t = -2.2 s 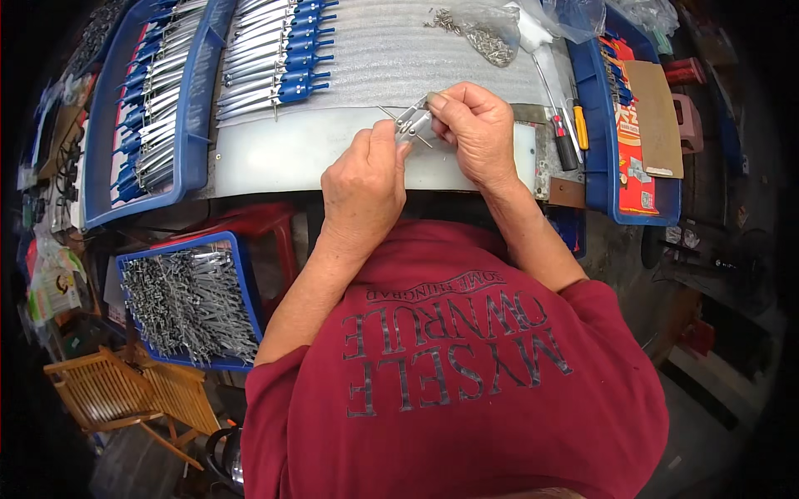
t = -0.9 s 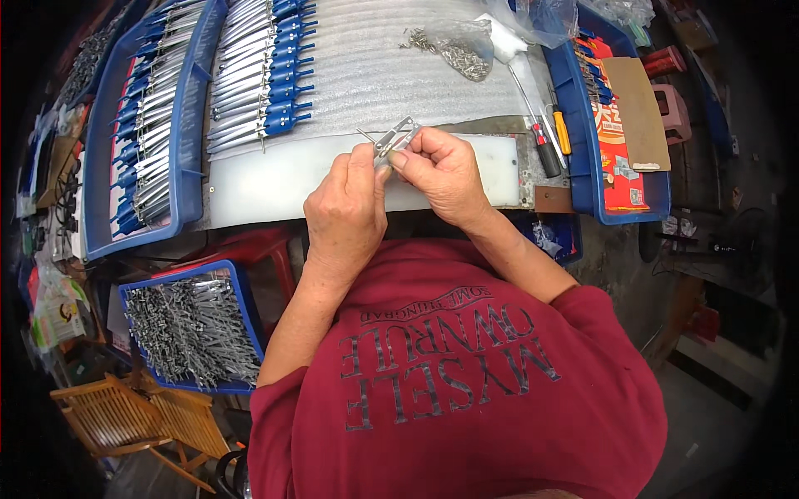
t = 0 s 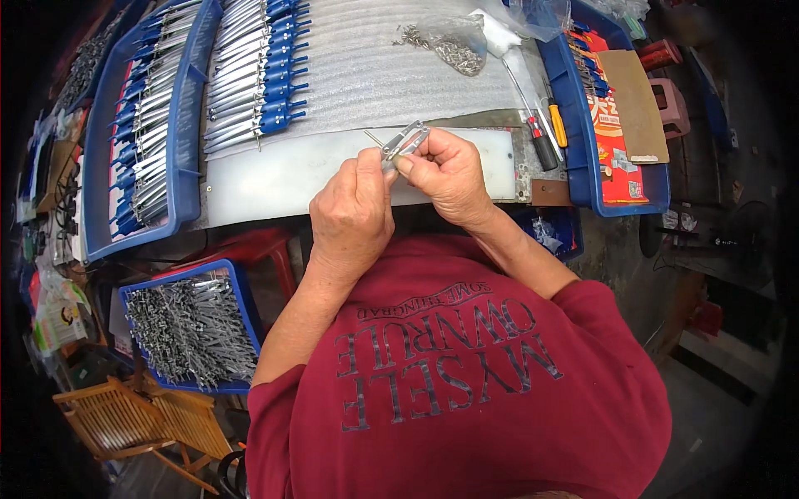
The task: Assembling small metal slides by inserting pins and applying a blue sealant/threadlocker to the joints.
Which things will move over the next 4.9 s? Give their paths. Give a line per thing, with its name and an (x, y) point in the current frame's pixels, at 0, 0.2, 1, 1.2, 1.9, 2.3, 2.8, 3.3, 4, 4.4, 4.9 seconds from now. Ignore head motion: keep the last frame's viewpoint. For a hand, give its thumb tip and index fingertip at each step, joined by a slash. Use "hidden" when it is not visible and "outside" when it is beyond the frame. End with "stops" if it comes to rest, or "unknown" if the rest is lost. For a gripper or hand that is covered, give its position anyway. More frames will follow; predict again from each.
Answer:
silver metal compass body with cross spindle: (396, 147) (398, 148) (398, 149) (396, 148) (398, 159) (398, 163) (402, 163) (399, 160) (396, 162) (397, 158) (391, 161)
right hand: (396, 161)/(398, 162) (400, 163)/(400, 162) (398, 164)/(398, 163) (400, 163)/(396, 160) (396, 158)/(397, 155) (399, 159)/(400, 159) (407, 152)/(402, 155) (422, 135)/(416, 145) (419, 145)/(425, 152) (419, 140)/(426, 148) (426, 130)/(422, 145)

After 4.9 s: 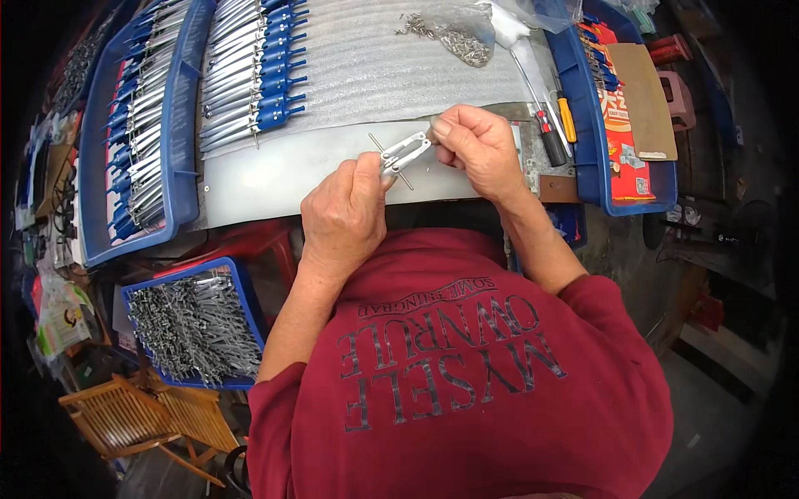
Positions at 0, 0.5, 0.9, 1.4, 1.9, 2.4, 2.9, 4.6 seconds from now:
silver metal compass body with cross spindle: (396, 157) (398, 160) (399, 161) (400, 195) (399, 203) (401, 165) (398, 158) (385, 139)
left hand: (382, 178)/(375, 156) (384, 182)/(377, 157) (388, 180)/(381, 161) (388, 209)/(399, 201) (382, 210)/(409, 225) (397, 184)/(387, 163) (392, 175)/(383, 161) (369, 159)/(367, 139)
right hand: (432, 125)/(428, 140) (437, 127)/(429, 141) (425, 138)/(428, 148) (432, 182)/(429, 164) (424, 189)/(431, 180) (421, 146)/(430, 147) (418, 136)/(427, 147) (431, 56)/(434, 56)

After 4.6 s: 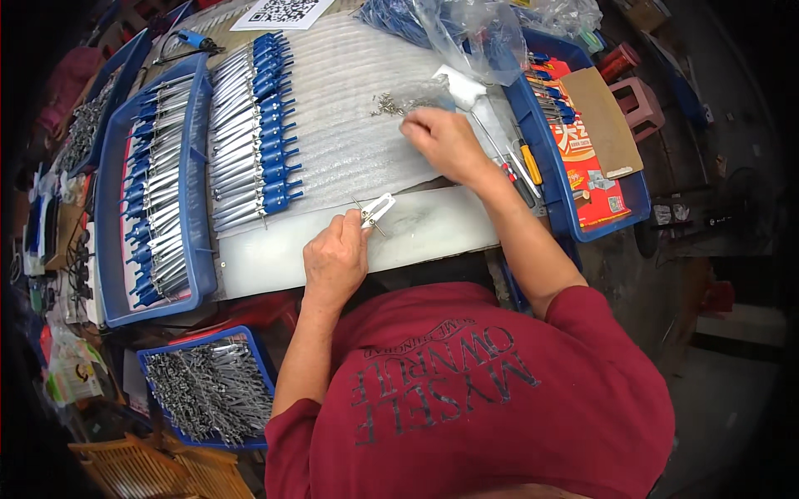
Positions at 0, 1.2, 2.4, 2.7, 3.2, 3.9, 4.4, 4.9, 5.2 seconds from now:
silver metal compass body with cross spindle: (373, 213) (372, 225) (376, 215) (387, 228) (390, 237) (395, 248) (396, 251) stops
blue plastic cap with stem: hidden hidden (446, 155) (432, 203) (434, 217) (426, 233) (424, 238) (422, 244) (422, 246)
left hand: (362, 232)/(358, 215) (362, 243)/(358, 225) (368, 233)/(361, 217) (378, 245)/(370, 229) (381, 254)/(373, 241) (388, 262)/(380, 246) unknown
right hand: (403, 134)/(406, 132) (454, 48)/(459, 44) (458, 167)/(449, 139) (447, 214)/(435, 189) (448, 227)/(435, 204) (443, 240)/(428, 220) (441, 244)/(423, 225) (438, 250)/(421, 231) (435, 253)/(420, 233)

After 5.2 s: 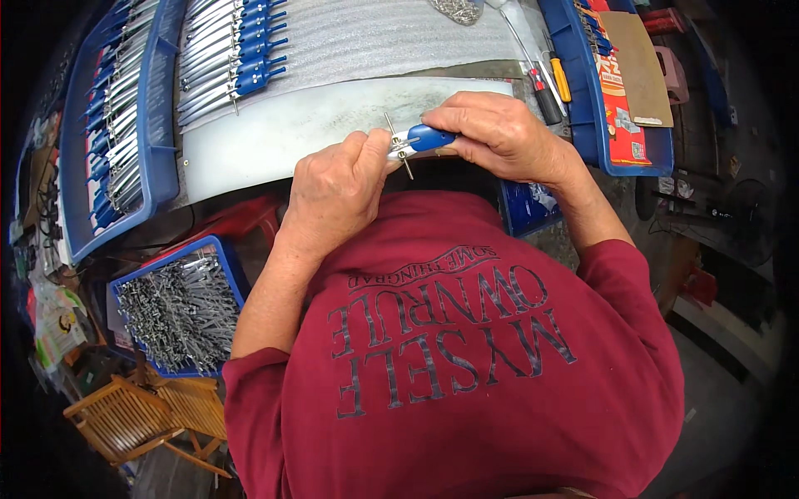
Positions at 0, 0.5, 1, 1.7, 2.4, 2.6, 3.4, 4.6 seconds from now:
right hand: (445, 149)/(430, 121) (437, 164)/(424, 128) (432, 165)/(420, 133) (436, 162)/(429, 129) (436, 153)/(432, 117) (440, 154)/(434, 122) (439, 153)/(428, 111) (438, 139)/(427, 106)

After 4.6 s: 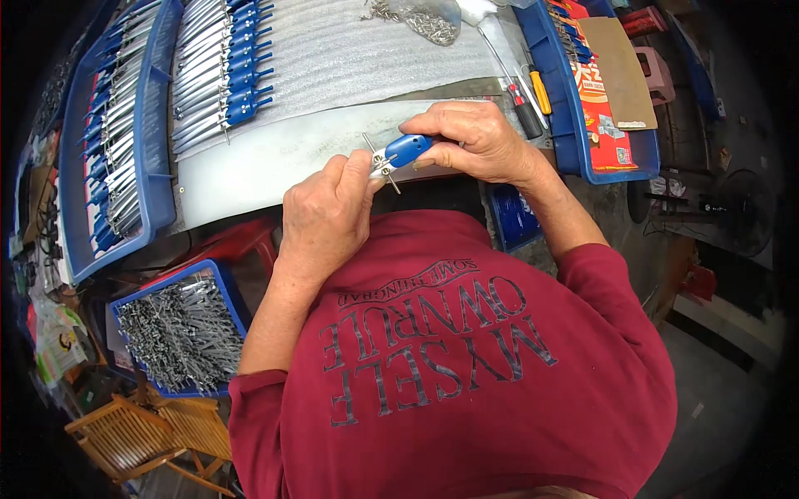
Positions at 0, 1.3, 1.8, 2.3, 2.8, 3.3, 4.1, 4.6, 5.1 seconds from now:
silver metal compass body with cross spindle: (380, 165) (368, 147) (358, 134) stops
blue plastic cap with stem: (407, 150) (395, 131) (381, 119) stops
left hand: (376, 181)/(367, 162) (367, 164)/(355, 147) (356, 150)/(344, 136) (358, 152)/(346, 140) (356, 154)/(348, 137) (355, 154)/(348, 139) (360, 149)/(346, 141) stops
right hand: (419, 162)/(407, 130) (430, 129)/(414, 89) (421, 29)/(418, 23) (390, 13)/(376, 7) (414, 37)/(407, 30) (401, 38)/(400, 33) (408, 55)/(414, 54) (400, 109)/(411, 106) (398, 111)/(408, 109)

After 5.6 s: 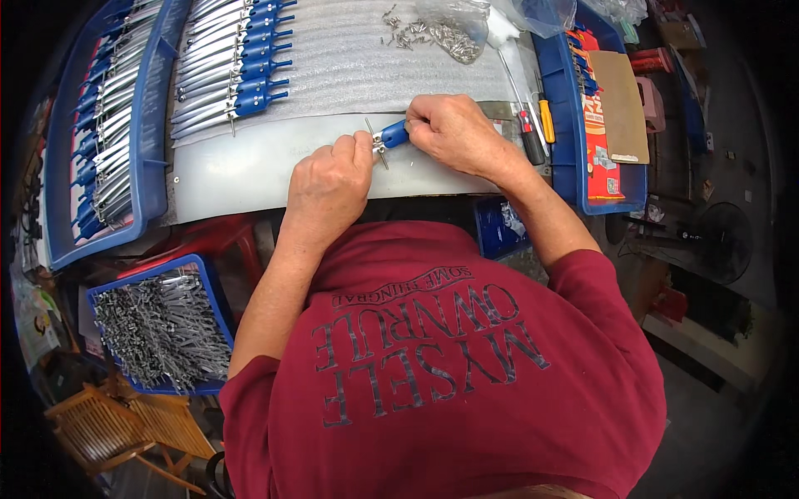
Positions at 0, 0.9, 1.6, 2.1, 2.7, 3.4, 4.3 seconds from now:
right hand: (415, 124)/(417, 123) (419, 44)/(423, 40) (423, 50)/(423, 49) (423, 99)/(422, 102) (444, 131)/(446, 127) (419, 136)/(424, 133) (412, 137)/(423, 133)

